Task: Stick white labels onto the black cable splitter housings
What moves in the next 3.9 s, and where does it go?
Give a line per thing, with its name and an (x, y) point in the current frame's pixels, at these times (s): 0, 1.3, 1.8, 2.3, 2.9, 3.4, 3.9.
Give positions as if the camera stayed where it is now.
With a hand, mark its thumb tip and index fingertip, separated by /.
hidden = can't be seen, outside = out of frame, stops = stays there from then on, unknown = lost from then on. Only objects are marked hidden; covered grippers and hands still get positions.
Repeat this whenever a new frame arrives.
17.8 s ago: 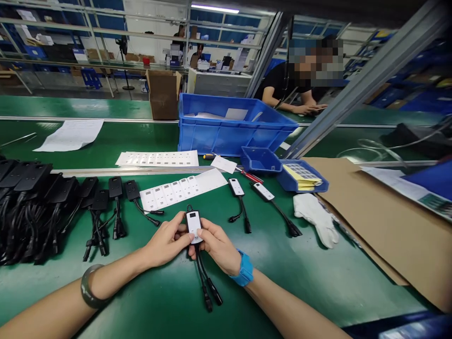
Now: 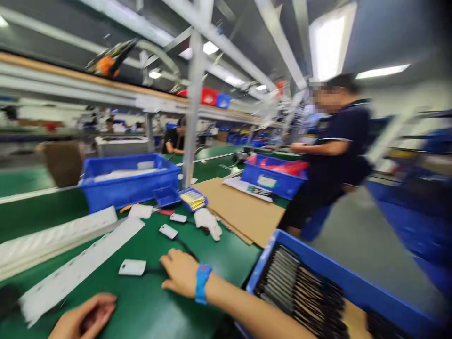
black cable splitter with white label: (133, 267) (166, 246) stops
long white label sheet: (83, 266) (103, 267) (105, 274) (110, 269) (117, 269) stops
small white label: hidden hidden (121, 266) (122, 253) (103, 293) (104, 292) (111, 279)
right hand: (162, 289)/(161, 273) (118, 244)/(116, 243) (125, 257)/(127, 260) (131, 242)/(132, 247) (105, 276)/(111, 280) (107, 276)/(111, 279) (117, 262)/(119, 267)

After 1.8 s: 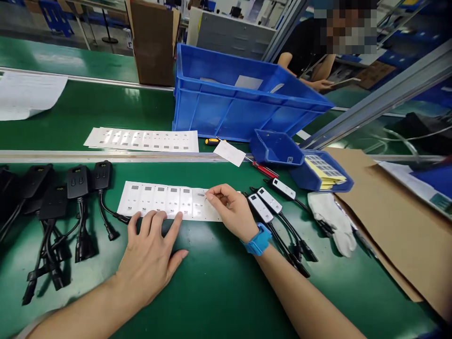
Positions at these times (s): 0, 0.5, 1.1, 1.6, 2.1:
long white label sheet: (182, 202) (188, 201) (194, 202) stops
small white label: (201, 203) (211, 195) (187, 234) (188, 232) (197, 222)
left hand: (180, 247)/(182, 217) (182, 244)/(187, 215) (189, 246)/(193, 237) (190, 247)/(193, 237) (187, 245)/(189, 206)
right hand: (209, 197)/(207, 200) (228, 187)/(225, 193) (194, 220)/(198, 224) (194, 217)/(196, 221) (204, 203)/(205, 210)

